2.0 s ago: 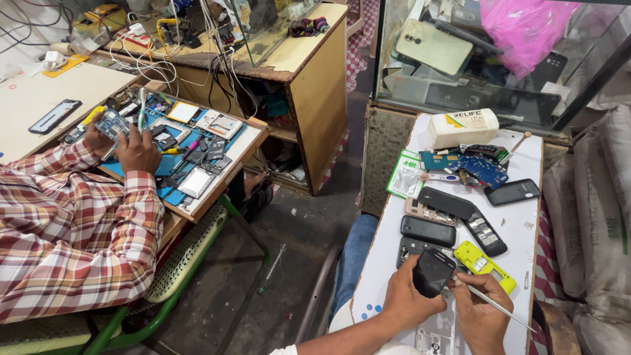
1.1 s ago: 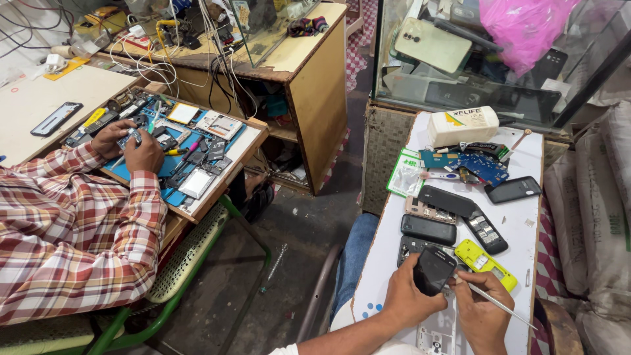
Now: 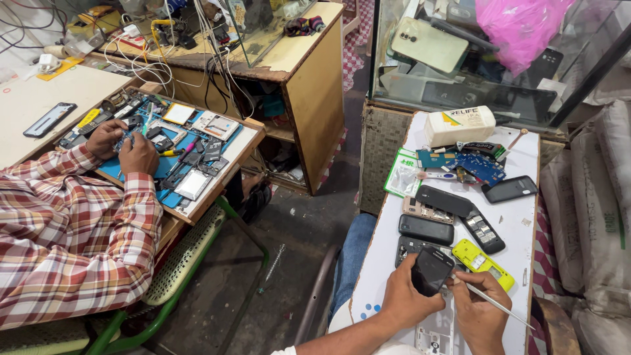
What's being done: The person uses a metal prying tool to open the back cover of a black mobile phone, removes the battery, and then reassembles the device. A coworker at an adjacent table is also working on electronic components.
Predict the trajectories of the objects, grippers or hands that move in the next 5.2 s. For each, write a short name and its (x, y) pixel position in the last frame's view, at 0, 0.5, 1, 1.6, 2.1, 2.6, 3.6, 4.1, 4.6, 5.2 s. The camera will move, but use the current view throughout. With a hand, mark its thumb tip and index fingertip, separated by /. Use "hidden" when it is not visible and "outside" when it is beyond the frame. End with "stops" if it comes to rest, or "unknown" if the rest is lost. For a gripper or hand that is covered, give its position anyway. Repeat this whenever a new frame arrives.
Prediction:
thin metal prying tool (tweezers): (494, 303) (493, 303) (487, 302) (474, 296) (478, 295) (487, 299) (496, 302) (498, 311) (493, 310) (497, 320)

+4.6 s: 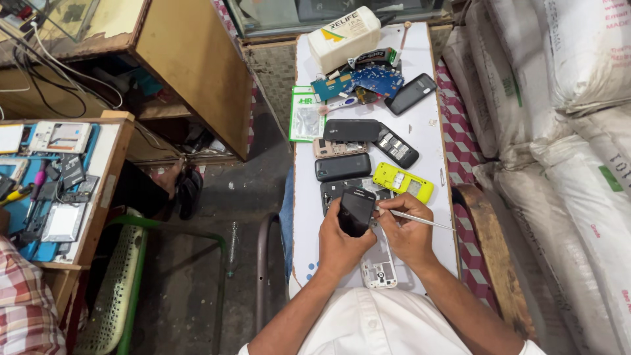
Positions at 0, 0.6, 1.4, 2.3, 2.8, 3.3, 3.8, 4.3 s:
black smartphone: (356, 211) (356, 214) (330, 255) (346, 254) (351, 245) (352, 254) (353, 260) (353, 261)
thin metal prying tool (tweezers): (418, 219) (422, 228) (442, 242) (380, 304) (379, 292) (386, 301) (388, 314) (388, 315)
left hand: (372, 230)/(357, 200) (370, 230)/(357, 201) (325, 289)/(349, 250) (333, 282)/(378, 238) (340, 272)/(386, 225) (337, 282)/(388, 233) (335, 291)/(387, 241) (335, 292)/(387, 242)
right hand: (379, 210)/(383, 207) (383, 215)/(383, 210) (434, 221)/(409, 228) (352, 285)/(352, 252) (355, 279)/(359, 242) (353, 290)/(357, 256) (353, 301)/(358, 264) (353, 303)/(357, 265)

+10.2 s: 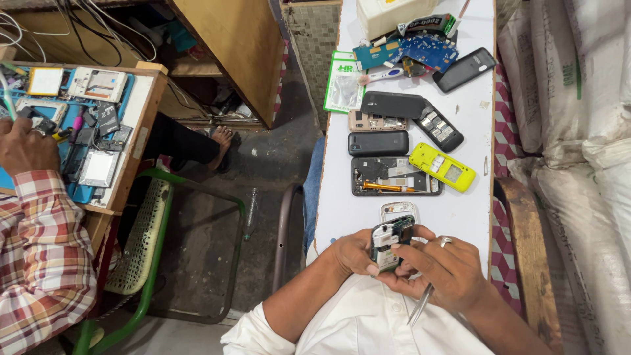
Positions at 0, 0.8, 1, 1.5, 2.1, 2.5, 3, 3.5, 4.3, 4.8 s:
black smartphone: (391, 244) (410, 228) (413, 231) (411, 225) (403, 216) stops
thin metal prying tool (tweezers): (423, 301) (443, 266) (445, 267) (451, 264) (455, 231) (450, 219) (450, 218) (454, 220) (454, 220) (475, 218)
left hand: (373, 270)/(429, 237) (405, 254)/(419, 205) (407, 255)/(418, 207) (408, 256)/(415, 205) (408, 249)/(408, 197) (413, 250)/(413, 198) stops
right hand: (382, 274)/(398, 247) (400, 264)/(425, 200) (402, 267)/(430, 202) (407, 259)/(433, 201) (421, 226)/(426, 192) (423, 219)/(423, 193) (425, 222)/(424, 194) (424, 223)/(426, 195) (428, 223)/(428, 194) (452, 213)/(447, 193)

